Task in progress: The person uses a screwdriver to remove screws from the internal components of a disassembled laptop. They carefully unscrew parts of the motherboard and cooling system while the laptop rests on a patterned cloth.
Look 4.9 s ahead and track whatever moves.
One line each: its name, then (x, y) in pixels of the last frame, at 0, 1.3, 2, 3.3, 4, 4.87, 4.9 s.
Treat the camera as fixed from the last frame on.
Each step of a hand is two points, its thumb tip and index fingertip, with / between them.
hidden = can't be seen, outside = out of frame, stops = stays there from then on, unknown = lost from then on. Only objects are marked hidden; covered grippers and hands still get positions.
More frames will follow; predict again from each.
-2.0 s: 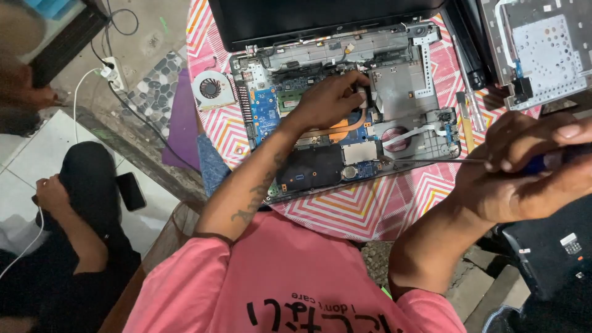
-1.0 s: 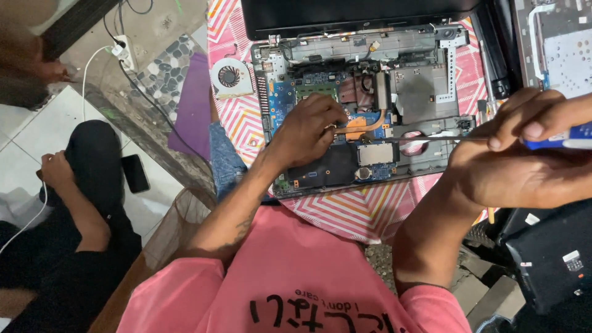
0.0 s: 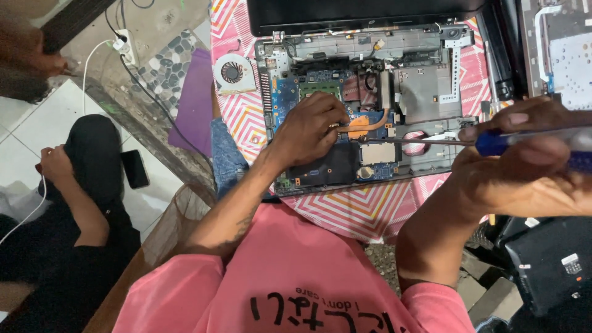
blue and white screwdriver: (486, 143) (470, 108) outside (541, 87) (554, 99) (485, 124) (485, 123)
left hand: (337, 130)/(345, 122) (382, 137)/(382, 129) outside outside outside (386, 67)/(422, 67) (381, 75)/(417, 73)
right hand: (543, 168)/(556, 110) (484, 113)/(469, 88) (554, 77)/(521, 81) (506, 148)/(584, 63) (532, 119)/(544, 95) (511, 112)/outside (515, 113)/outside

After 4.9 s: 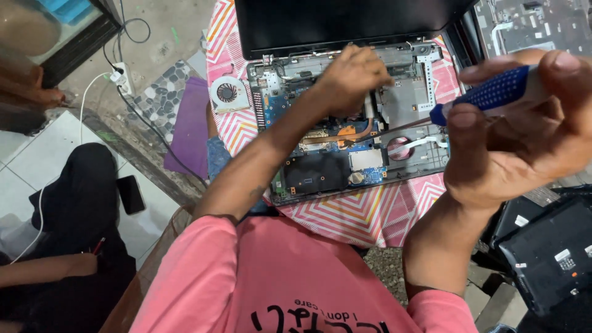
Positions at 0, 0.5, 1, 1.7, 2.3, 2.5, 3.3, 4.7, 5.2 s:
blue and white screwdriver: (442, 114) (428, 121) (430, 124) (419, 146) (442, 141) (425, 148) (420, 146) (444, 128) (443, 125)
left hand: (361, 88)/(393, 84) (355, 99)/(382, 99) (354, 102)/(378, 99) (347, 97)/(372, 100) (351, 97)/(377, 98) (350, 95)/(374, 100) (351, 92)/(372, 98) (355, 110)/(373, 93) (356, 116)/(371, 97)
right hand: (466, 105)/(559, 63) (482, 120)/(533, 77) (476, 118)/(535, 99) (515, 169)/(509, 151) (548, 161)/(532, 107) (544, 167)/(531, 144) (451, 166)/(516, 137) (556, 140)/(522, 86) (558, 125)/(535, 84)

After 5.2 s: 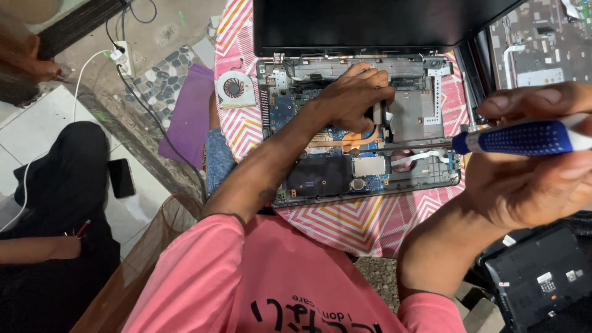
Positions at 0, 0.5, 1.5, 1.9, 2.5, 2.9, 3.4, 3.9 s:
blue and white screwdriver: (462, 143) (460, 136) (469, 148) (463, 159) (468, 180) (461, 149) (480, 140) (496, 157)
left hand: (365, 122)/(382, 105) (370, 133)/(384, 108) (379, 133)/(388, 101) stops
right hand: (583, 157)/(563, 112) (558, 147)/(557, 97) (535, 136)/(552, 123) (573, 194)/(550, 149) (564, 231)/(554, 232) (579, 179)/(536, 135) (580, 138)/outside outside/(569, 154)

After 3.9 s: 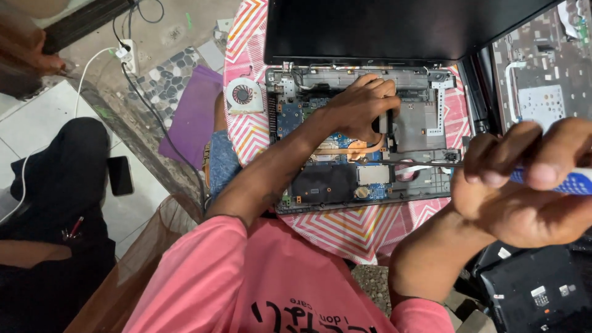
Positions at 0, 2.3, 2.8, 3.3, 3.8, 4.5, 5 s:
blue and white screwdriver: (504, 173) (447, 159) (447, 161) (442, 153) (493, 140) (465, 113) (489, 121)
left hand: (381, 139)/(392, 116) (310, 151)/(305, 140) (311, 155)/(306, 143) (314, 157)/(310, 143) (312, 151)/(312, 140) stops
right hand: outside/(575, 174) (517, 185)/(492, 193) (498, 179)/(490, 192) (540, 208)/(499, 180) (588, 166)/(554, 103) (451, 114)/outside (498, 119)/outside

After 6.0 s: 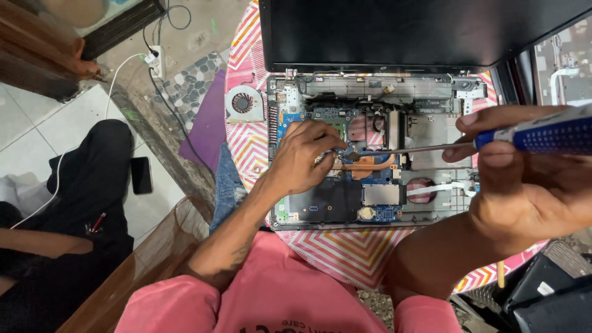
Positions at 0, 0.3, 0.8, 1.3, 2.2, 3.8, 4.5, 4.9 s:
blue and white screwdriver: (481, 142) (480, 141) (480, 142) (434, 144) (459, 112) (540, 46) (490, 118) (498, 137)
left hand: (330, 157)/(343, 149) (337, 163)/(344, 153) (328, 156)/(345, 155) (324, 148)/(341, 145) (386, 149)/(373, 148) unknown
right hand: (500, 132)/(483, 148) (497, 132)/(478, 142) (472, 121)/(474, 143) (498, 157)/(504, 126) (430, 131)/(467, 100) (514, 98)/(512, 55) (497, 133)/(552, 89) (515, 139)/(526, 115)

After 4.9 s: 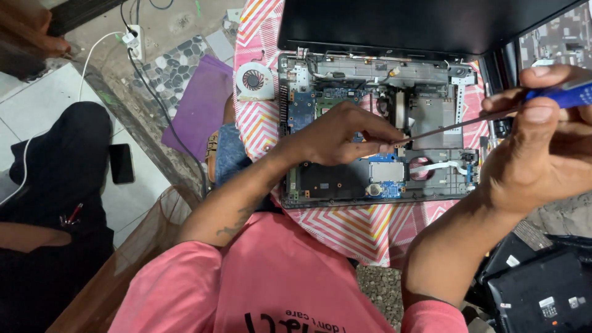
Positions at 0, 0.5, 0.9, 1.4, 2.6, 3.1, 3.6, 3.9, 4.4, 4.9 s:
blue and white screwdriver: (523, 102) (516, 112) (514, 119) (503, 126) hidden (499, 126) (498, 129) (514, 149) (513, 123) (502, 119)
left hand: (392, 150)/(404, 140) (387, 149)/(399, 144) (387, 149)/(400, 145) (382, 154)/(390, 150) (382, 158)/(391, 156) (382, 151)/(388, 145) (389, 153)/(385, 147) (389, 155)/(396, 151) (397, 149)/(378, 144) (391, 150)/(379, 145)
right hand: (542, 101)/(547, 82) (528, 113)/(552, 95) (532, 113)/(575, 103) (582, 116)/(564, 82) unknown

